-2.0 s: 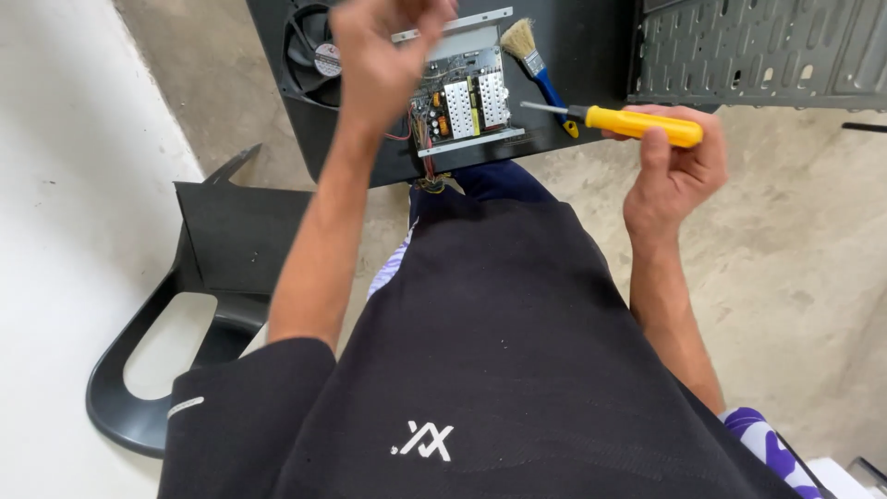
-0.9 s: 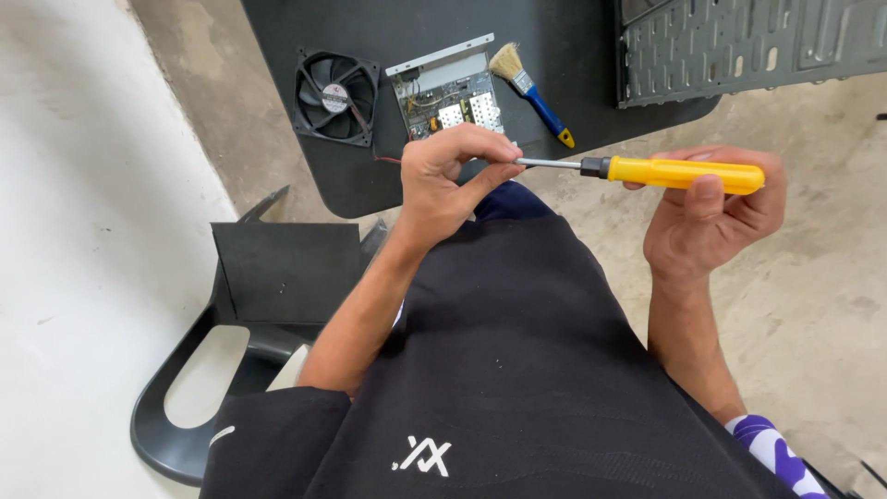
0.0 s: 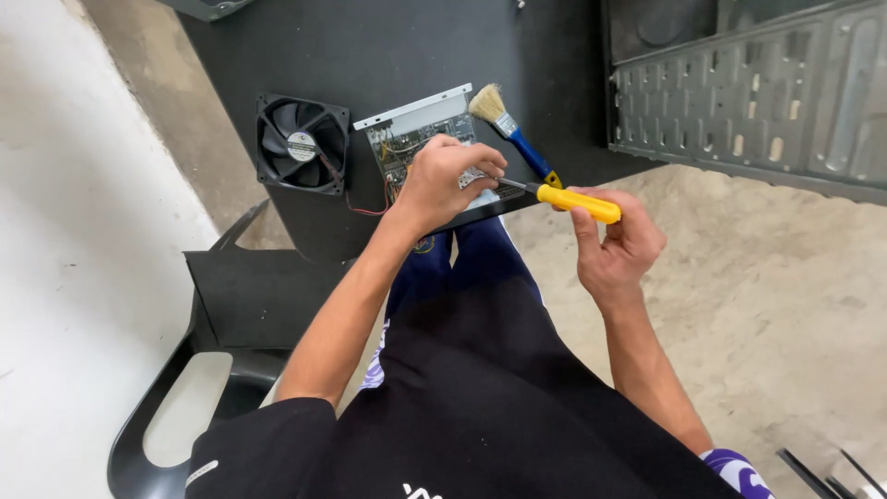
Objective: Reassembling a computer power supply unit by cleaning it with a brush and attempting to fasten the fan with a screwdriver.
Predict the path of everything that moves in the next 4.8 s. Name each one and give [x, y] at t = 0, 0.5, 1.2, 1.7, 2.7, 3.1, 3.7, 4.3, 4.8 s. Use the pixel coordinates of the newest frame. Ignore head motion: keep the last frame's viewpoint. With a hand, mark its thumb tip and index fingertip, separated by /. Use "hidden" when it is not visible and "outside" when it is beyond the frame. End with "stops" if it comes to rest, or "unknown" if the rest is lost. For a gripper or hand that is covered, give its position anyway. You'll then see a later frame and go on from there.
yellow-handled screwdriver: [560, 198] [546, 198] [532, 199] [528, 199] [499, 196] [499, 198] [494, 206] [488, 199] [479, 194]
left hand: [497, 181]/[501, 167] [488, 178]/[503, 179] [497, 164]/[501, 178] [500, 163]/[504, 176] [507, 192]/[508, 179] [506, 192]/[508, 177] [501, 201]/[502, 186] [511, 208]/[506, 167] [495, 200]/[500, 167]
right hand: [576, 203]/[589, 195] [565, 201]/[571, 193] [538, 203]/[547, 195] [535, 203]/[542, 195] [491, 209]/[501, 180] [500, 204]/[495, 186] [481, 212]/[491, 193] [481, 207]/[499, 194] [474, 208]/[485, 191]

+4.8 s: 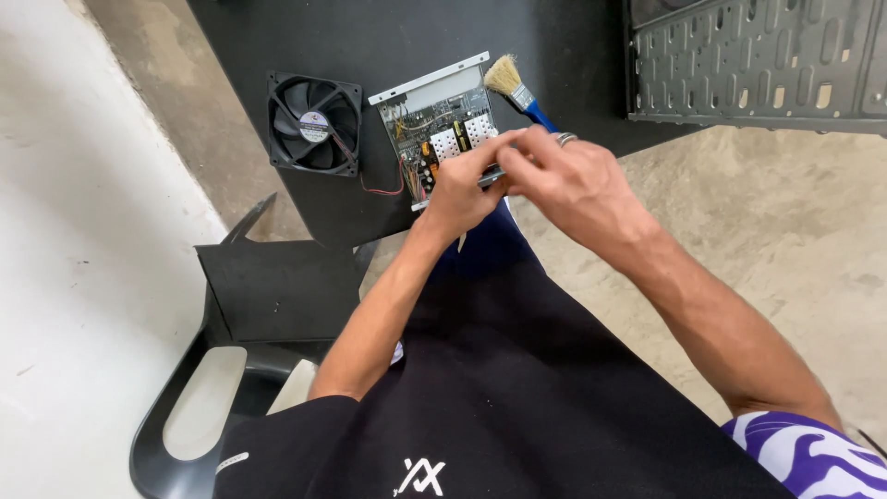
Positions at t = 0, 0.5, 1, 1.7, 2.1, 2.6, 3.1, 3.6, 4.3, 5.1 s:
yellow-handled screwdriver: [504, 161] [510, 168] [515, 168] [517, 161] [512, 161] [515, 158] [528, 161] [553, 135] [523, 72] [504, 66]
left hand: [520, 168]/[527, 131] [530, 173]/[536, 136] [533, 175]/[533, 122] [545, 196]/[541, 119] [535, 174]/[541, 129] [517, 162]/[527, 138] [517, 204]/[491, 85] [504, 192]/[486, 64] [501, 196]/[484, 60] [496, 80]/[501, 70]
right hand: [501, 175]/[511, 157] [512, 175]/[524, 162] [508, 177]/[532, 161] [520, 172]/[529, 154] [515, 168]/[519, 159] [514, 161]/[522, 149] [526, 170]/[534, 152] [550, 131]/[570, 117] [518, 68]/[540, 53] [481, 79]/[519, 32]

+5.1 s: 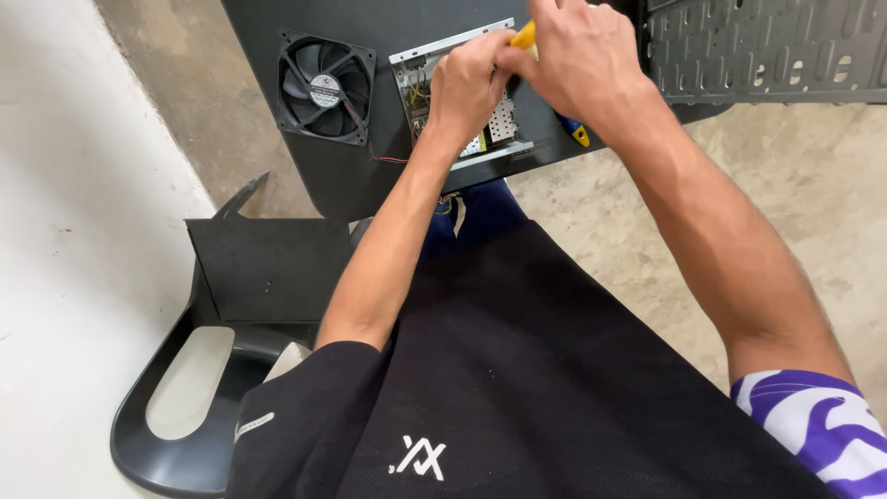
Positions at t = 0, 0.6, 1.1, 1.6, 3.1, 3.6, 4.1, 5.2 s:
yellow-handled screwdriver: [521, 39] [519, 45] [535, 37] [519, 66] hidden [510, 66] [532, 69] [555, 140]
left hand: [513, 52]/[518, 43] [509, 62]/[513, 61] [517, 58]/[531, 22] [501, 68]/[496, 77] [439, 62]/[454, 57] [476, 95]/[480, 57] [485, 97]/[482, 59] [484, 102]/[484, 66]
right hand: [497, 51]/[538, 5] [568, 32]/[572, 65] [512, 39]/[556, 33] [542, 47]/[533, 42] unknown

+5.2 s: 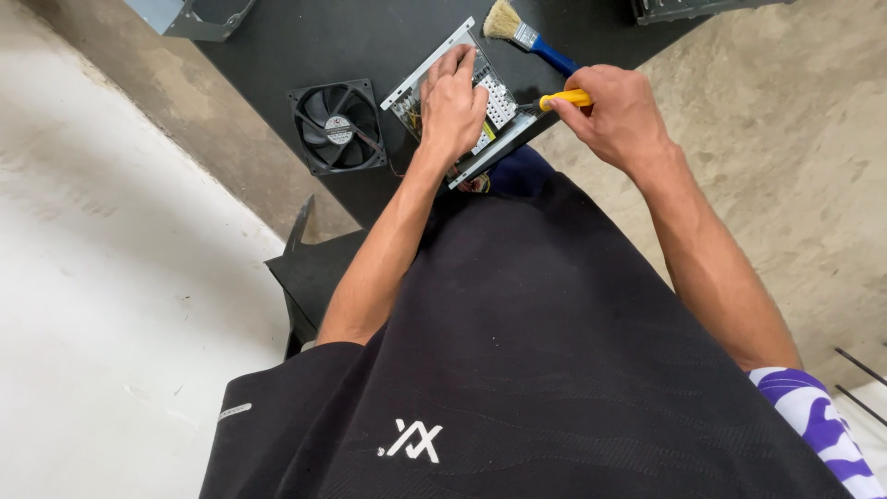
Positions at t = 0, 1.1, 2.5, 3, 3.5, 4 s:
yellow-handled screwdriver: [557, 101] [521, 110] hidden [530, 125] [539, 110] [531, 105]
left hand: [479, 85]/[470, 48] [489, 99]/[510, 48] [543, 123]/[548, 59] [521, 130]/[531, 120] [524, 123]/[540, 103] [533, 128]/[520, 103]
right hand: [549, 100]/[571, 101] [519, 107]/[543, 115] [543, 108]/[540, 123] [527, 141]/[530, 123] [513, 120]/[551, 92] [533, 105]/[554, 115]

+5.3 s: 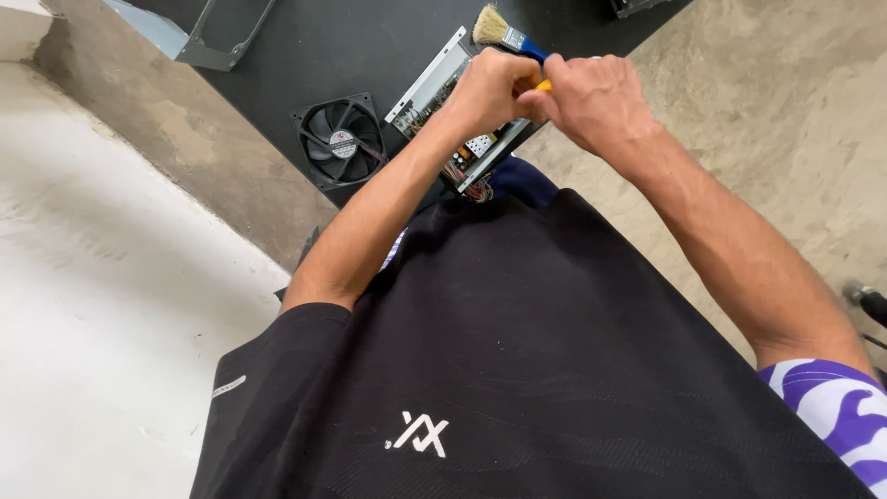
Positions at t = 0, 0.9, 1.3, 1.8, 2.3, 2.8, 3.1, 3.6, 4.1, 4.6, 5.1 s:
yellow-handled screwdriver: [542, 87] [535, 91] [537, 87] [503, 30] [454, 108] [432, 176] [449, 186] [436, 189] [421, 194] [511, 80] [516, 60]
left hand: [543, 115]/[517, 100] [516, 99]/[513, 98] [536, 106]/[539, 92] [518, 46]/[522, 24] [459, 124]/[463, 110] [458, 179]/[441, 188] [463, 177]/[452, 192] [458, 178]/[442, 187] [459, 187]/[428, 190] [483, 77]/[498, 106] [473, 76]/[467, 58]
right hand: [527, 95]/[569, 85] [508, 117]/[538, 67] [559, 95]/[531, 72] [531, 105]/[516, 109] [513, 110]/[508, 105] [509, 121]/[508, 114] [507, 127]/[510, 115] [513, 91]/[511, 89] [505, 73]/[507, 71] [515, 76]/[516, 63] [517, 55]/[522, 42]

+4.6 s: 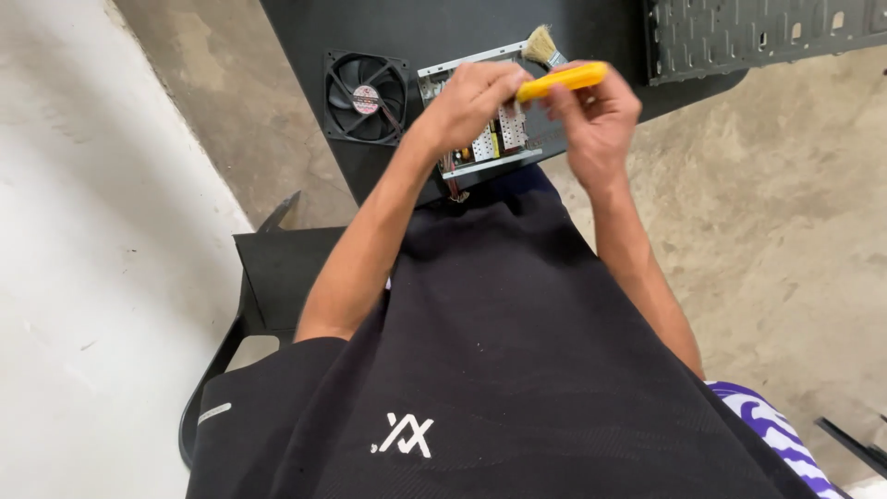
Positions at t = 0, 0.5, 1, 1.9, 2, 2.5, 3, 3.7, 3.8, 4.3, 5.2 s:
yellow-handled screwdriver: [546, 86] [554, 75] [569, 67] [543, 93] [543, 92] [554, 84] [595, 103] [726, 138] [725, 139] [711, 145] [622, 141]
small silver screw: hidden hidden hidden hidden hidden hidden [555, 86] [591, 158] [593, 158] [586, 149] hidden
left hand: [521, 74]/[525, 109] [506, 84]/[504, 69] [506, 94]/[510, 68] [501, 85]/[512, 75] [502, 86]/[509, 80] [498, 86]/[504, 72] [551, 87]/[562, 97] [583, 160]/[589, 161] [584, 159]/[591, 160] [578, 153]/[585, 148] [539, 128]/[549, 138]
right hand: [551, 82]/[555, 72] [556, 69]/[564, 60] [576, 60]/[576, 57] [510, 90]/[516, 90] [509, 92]/[515, 89] [527, 74]/[530, 76] [551, 87]/[556, 71] [831, 120]/[745, 134] [831, 123]/[746, 137] [804, 153]/[721, 140] [620, 129]/[616, 127]

